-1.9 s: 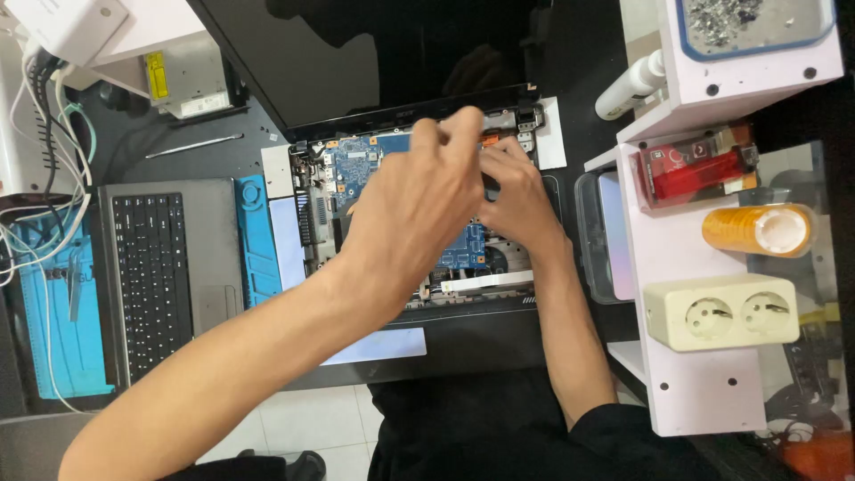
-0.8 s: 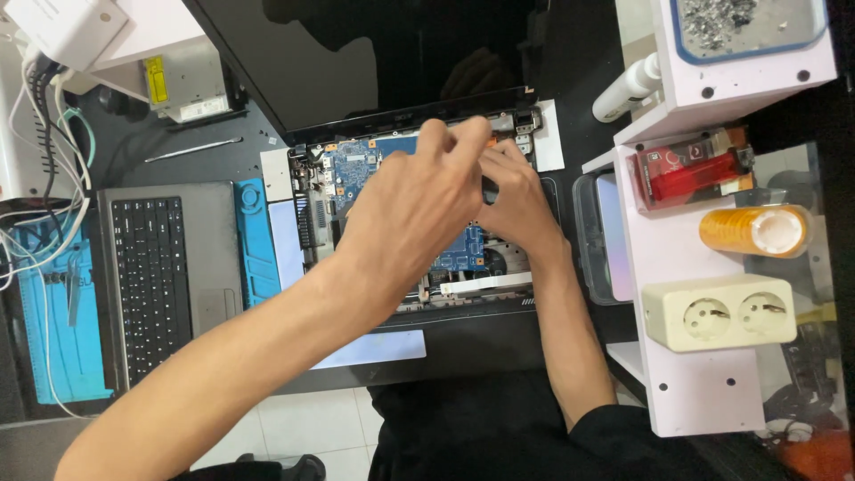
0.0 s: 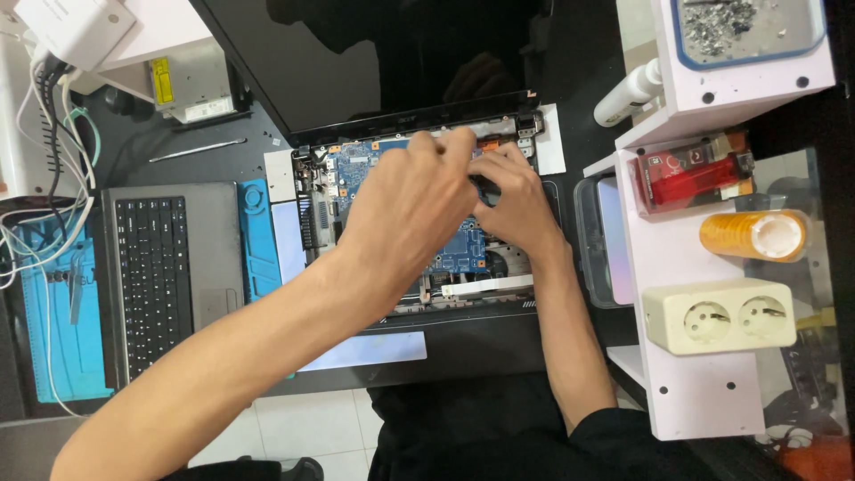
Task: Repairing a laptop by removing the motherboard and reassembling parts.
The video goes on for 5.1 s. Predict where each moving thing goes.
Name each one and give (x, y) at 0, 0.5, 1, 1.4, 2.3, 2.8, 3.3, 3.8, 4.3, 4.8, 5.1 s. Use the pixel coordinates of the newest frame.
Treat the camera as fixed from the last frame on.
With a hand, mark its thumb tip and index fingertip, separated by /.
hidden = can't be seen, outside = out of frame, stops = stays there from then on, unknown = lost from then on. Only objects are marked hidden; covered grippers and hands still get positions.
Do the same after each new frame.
left hand: (405, 205)/(410, 193) (422, 190)/(427, 184) (393, 193)/(391, 181) (392, 202)/(390, 199) (414, 187)/(402, 193) (341, 191)/(339, 188) (345, 184)/(341, 179) (349, 190)/(346, 188) (367, 186)/(360, 181) (371, 190)/(364, 184) (387, 188)/(383, 183)
right hand: (468, 195)/(463, 171) (466, 194)/(458, 161) (468, 191)/(462, 166) (467, 195)/(459, 167) (454, 202)/(454, 174) (427, 230)/(425, 188) stops

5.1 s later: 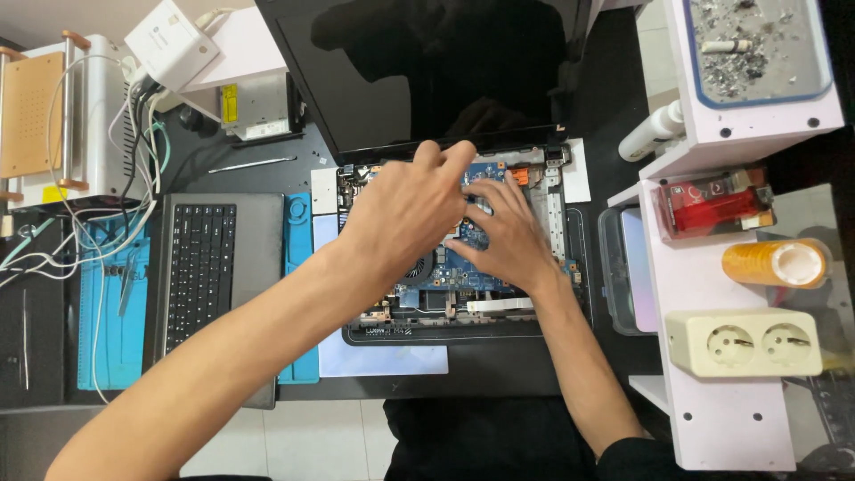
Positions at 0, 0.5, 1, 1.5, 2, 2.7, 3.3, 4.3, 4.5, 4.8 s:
left hand: (424, 203)/(422, 199) (414, 216)/(403, 193) (407, 196)/(397, 186) (416, 221)/(408, 211) (418, 212)/(419, 201) (420, 218)/(407, 205) (417, 218)/(405, 212) (403, 219)/(397, 216) (416, 228)/(393, 209) (397, 233)/(404, 224)

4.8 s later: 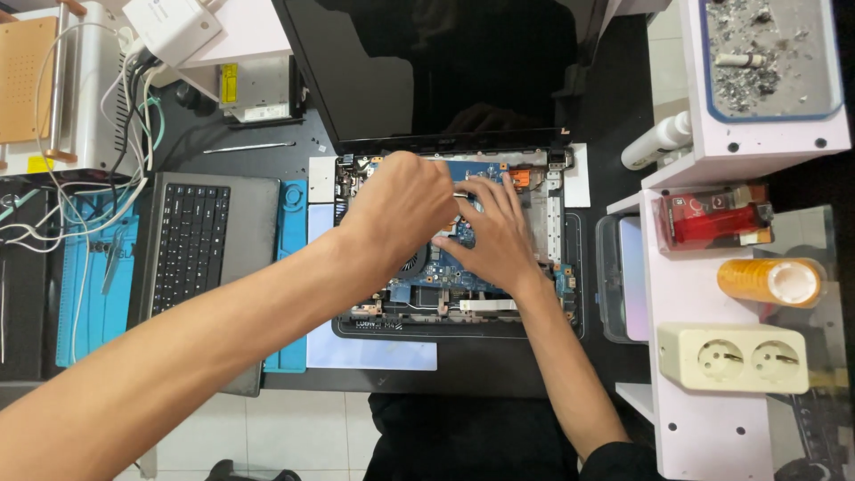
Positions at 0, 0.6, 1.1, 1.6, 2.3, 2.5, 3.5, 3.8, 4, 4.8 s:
left hand: (393, 224)/(401, 215) (422, 211)/(415, 209) (414, 215)/(404, 204) (401, 218)/(396, 204) (408, 230)/(388, 199) (401, 218)/(400, 202) (301, 318)/(296, 311) (306, 317)/(297, 311) (313, 316)/(304, 306) (392, 309)/(390, 287)
right hand: (435, 244)/(444, 202) (433, 244)/(447, 210) (435, 250)/(446, 202) (434, 247)/(445, 206) (434, 249)/(445, 210) (439, 248)/(447, 208) (419, 297)/(399, 295) (417, 297)/(399, 295) (418, 297)/(403, 291) (424, 287)/(414, 286)

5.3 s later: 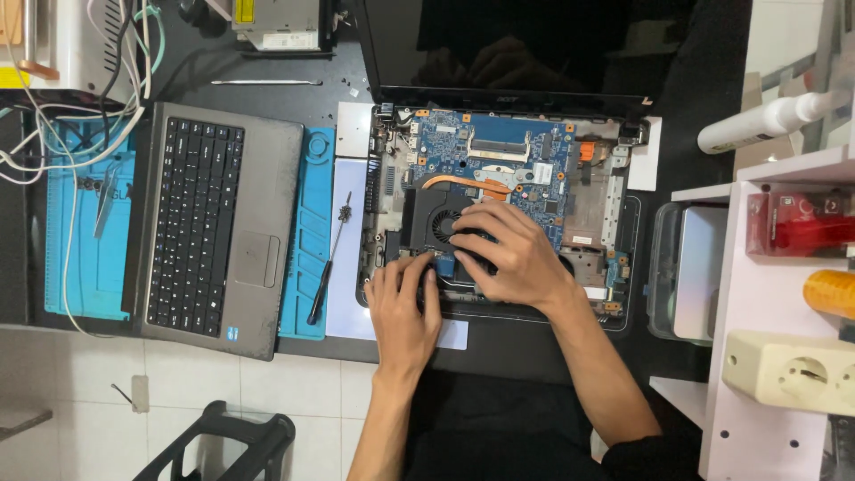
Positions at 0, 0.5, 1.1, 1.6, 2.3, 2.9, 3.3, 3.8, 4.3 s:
left hand: (429, 275)/(427, 255) (429, 260)/(429, 250) (435, 260)/(433, 254) (435, 255)/(434, 250) (439, 257)/(435, 250) (437, 254)/(433, 252) (438, 253)/(433, 250) (433, 270)/(432, 252) (440, 274)/(440, 252)

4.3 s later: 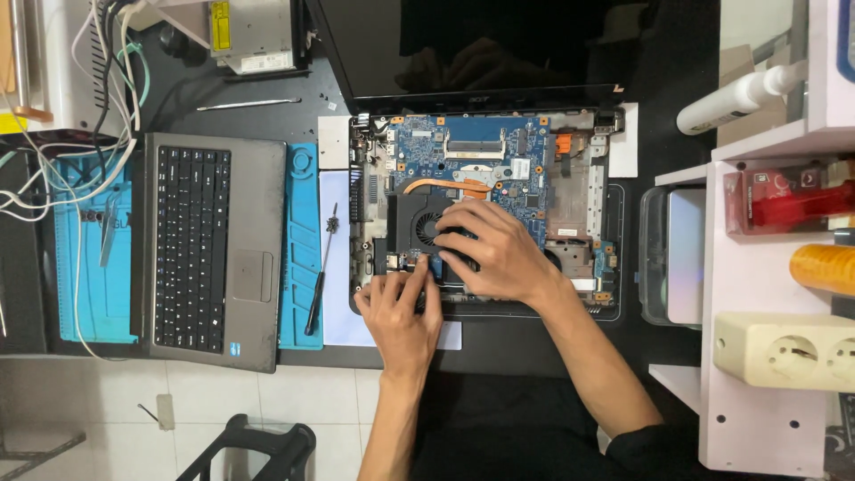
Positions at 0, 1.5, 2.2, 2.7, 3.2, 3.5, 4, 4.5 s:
left hand: (428, 277)/(426, 256) (444, 297)/(436, 288) stops

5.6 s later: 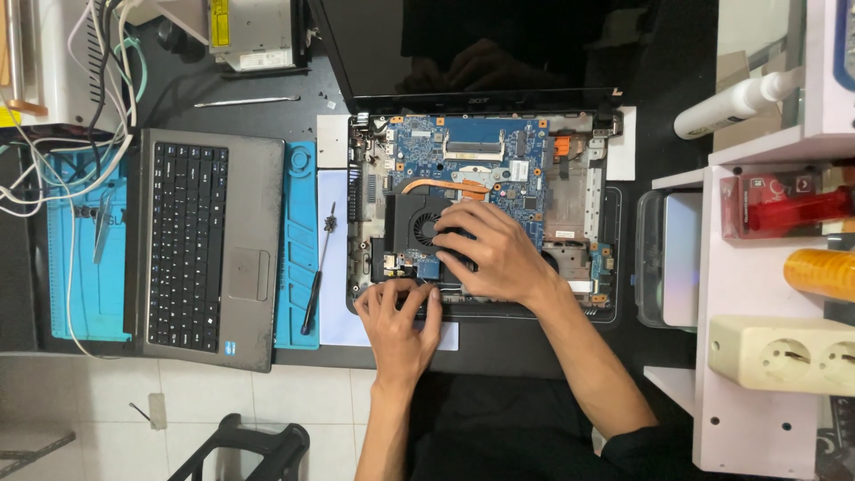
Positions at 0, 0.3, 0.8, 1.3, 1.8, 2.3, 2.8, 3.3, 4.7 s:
blue motherboard with fan and copper heat pipe: (466, 188) (466, 188) (467, 188) (469, 191) (465, 213) (442, 222) (433, 208) stops
left hand: (435, 292)/(431, 287) (435, 292)/(430, 285) (408, 265)/(370, 235) (414, 270)/(377, 241) (411, 295)/(372, 265) (390, 303)/(351, 278) (383, 284)/(347, 259) stops
right hand: (442, 255)/(439, 243) (442, 253)/(439, 241) (551, 159)/(558, 155) (545, 167)/(553, 155) (546, 180)/(551, 177) (526, 191)/(525, 192) (514, 189)/(513, 181) (511, 192)/(511, 180) (511, 200)/(511, 192)

